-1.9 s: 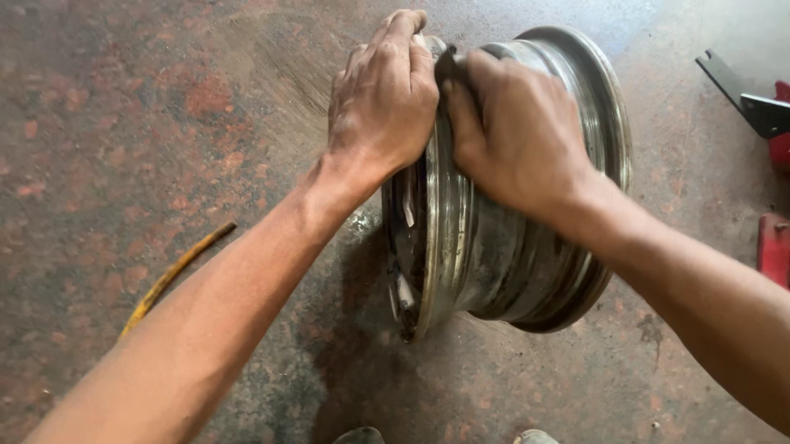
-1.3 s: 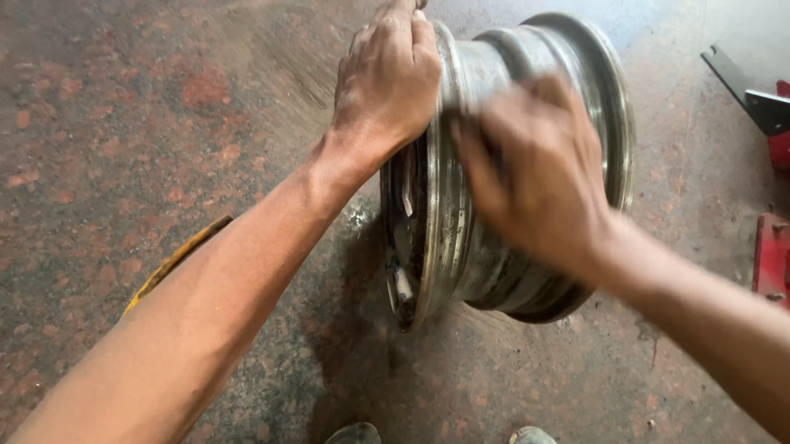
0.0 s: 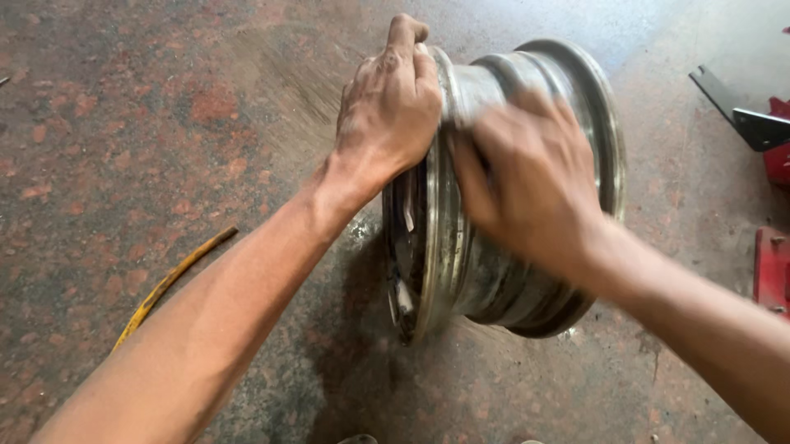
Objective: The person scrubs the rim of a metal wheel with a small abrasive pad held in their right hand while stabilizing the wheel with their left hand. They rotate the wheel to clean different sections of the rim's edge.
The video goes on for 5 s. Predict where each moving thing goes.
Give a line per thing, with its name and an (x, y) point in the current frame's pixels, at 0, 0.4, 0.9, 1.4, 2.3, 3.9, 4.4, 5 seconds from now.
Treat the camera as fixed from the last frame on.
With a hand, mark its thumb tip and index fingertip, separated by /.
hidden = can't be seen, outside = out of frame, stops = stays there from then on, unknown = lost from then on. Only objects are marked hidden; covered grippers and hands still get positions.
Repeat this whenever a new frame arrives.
silver metal wheel rim: (504, 191) (512, 188) (505, 192) (513, 189) (510, 194) hidden (511, 166) (505, 182)
small dark abrasive pad: (467, 136) (465, 79) (460, 176) (461, 68) (464, 107) (458, 211) (459, 83) (466, 107)
left hand: (419, 44)/(421, 27) (420, 59)/(413, 22) (412, 47)/(413, 22) (418, 61)/(419, 35) (420, 76)/(421, 48) unknown
right hand: (466, 130)/(473, 147) (466, 102)/(468, 124) (461, 166)/(468, 187) (466, 96)/(468, 122) (465, 113)/(468, 140) (463, 193)/(457, 182) (461, 121)/(465, 118) (465, 125)/(468, 129)

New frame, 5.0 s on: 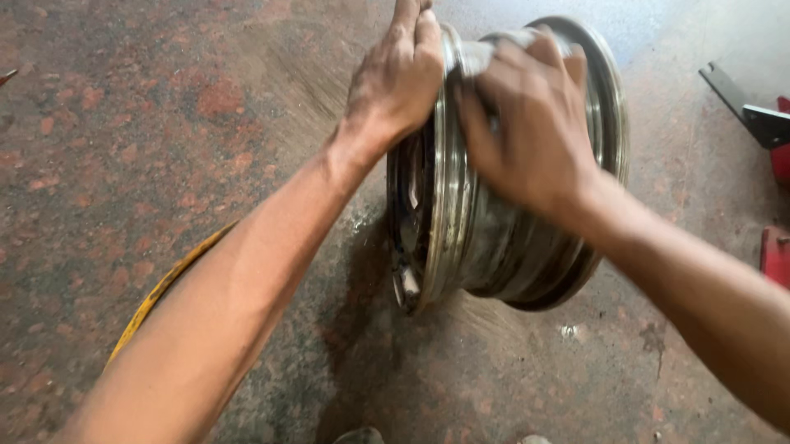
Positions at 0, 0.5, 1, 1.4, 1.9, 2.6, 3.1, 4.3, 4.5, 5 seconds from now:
silver metal wheel rim: (506, 166) (512, 158) (508, 169) (513, 173) (513, 175) (528, 215) (496, 148) (510, 137) (506, 139) (505, 145)
small dark abrasive pad: (469, 89) (467, 148) (460, 68) (463, 82) (470, 149) (482, 329) (453, 261) (472, 87) (471, 127) (479, 83)
left hand: (423, 13)/outside (421, 24)/(427, 10) (426, 49)/(427, 27) (431, 76)/(434, 45) (439, 105)/(439, 60) (449, 82)/(449, 116) (422, 44)/(412, 46) (424, 13)/outside (426, 21)/outside (426, 23)/outside
right hand: (468, 106)/(471, 110) (472, 137)/(472, 127) (464, 96)/(466, 105) (470, 117)/(469, 122) (478, 138)/(484, 148) (493, 309)/(479, 292) (452, 245)/(454, 236) (463, 83)/(464, 94) (463, 114)/(457, 122) (466, 101)/(462, 109)

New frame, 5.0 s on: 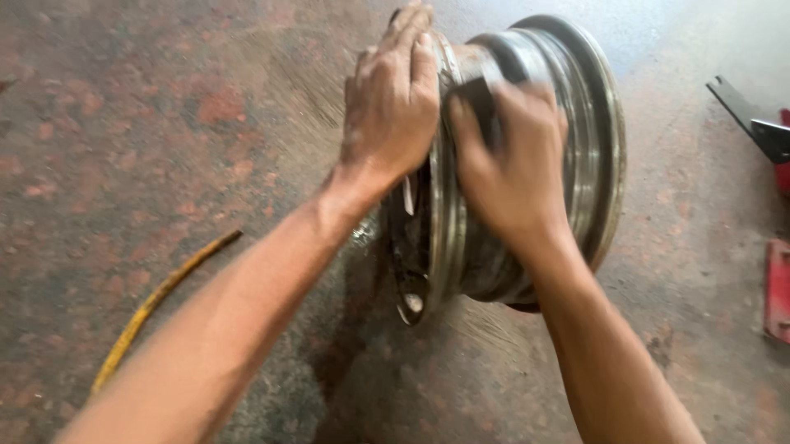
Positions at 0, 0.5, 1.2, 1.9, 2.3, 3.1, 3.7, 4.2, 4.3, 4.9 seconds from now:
silver metal wheel rim: (505, 164) (510, 164) (508, 162) (507, 163) (511, 159) (512, 179) (515, 173) (515, 174) (512, 177) (513, 165)
small dark abrasive pad: (476, 101) (475, 113) (471, 143) (468, 180) (468, 135) (467, 58) (475, 82) (484, 106) (478, 147) (480, 176)
left hand: (421, 38)/(422, 8) (432, 56)/(425, 12) (418, 52)/(418, 9) (419, 50)/(422, 12) (413, 54)/(421, 15) (422, 58)/(427, 26) (419, 61)/(427, 27) (426, 61)/(430, 22) (429, 60)/(431, 17) (424, 50)/(429, 14)
right hand: (463, 120)/(460, 128) (462, 109)/(463, 115) (458, 123)/(459, 133) (457, 147)/(454, 148) (453, 128)/(452, 137) (459, 78)/(457, 92) (469, 102)/(468, 109) (473, 106)/(478, 114) (476, 134)/(488, 147) (478, 155)/(488, 167)

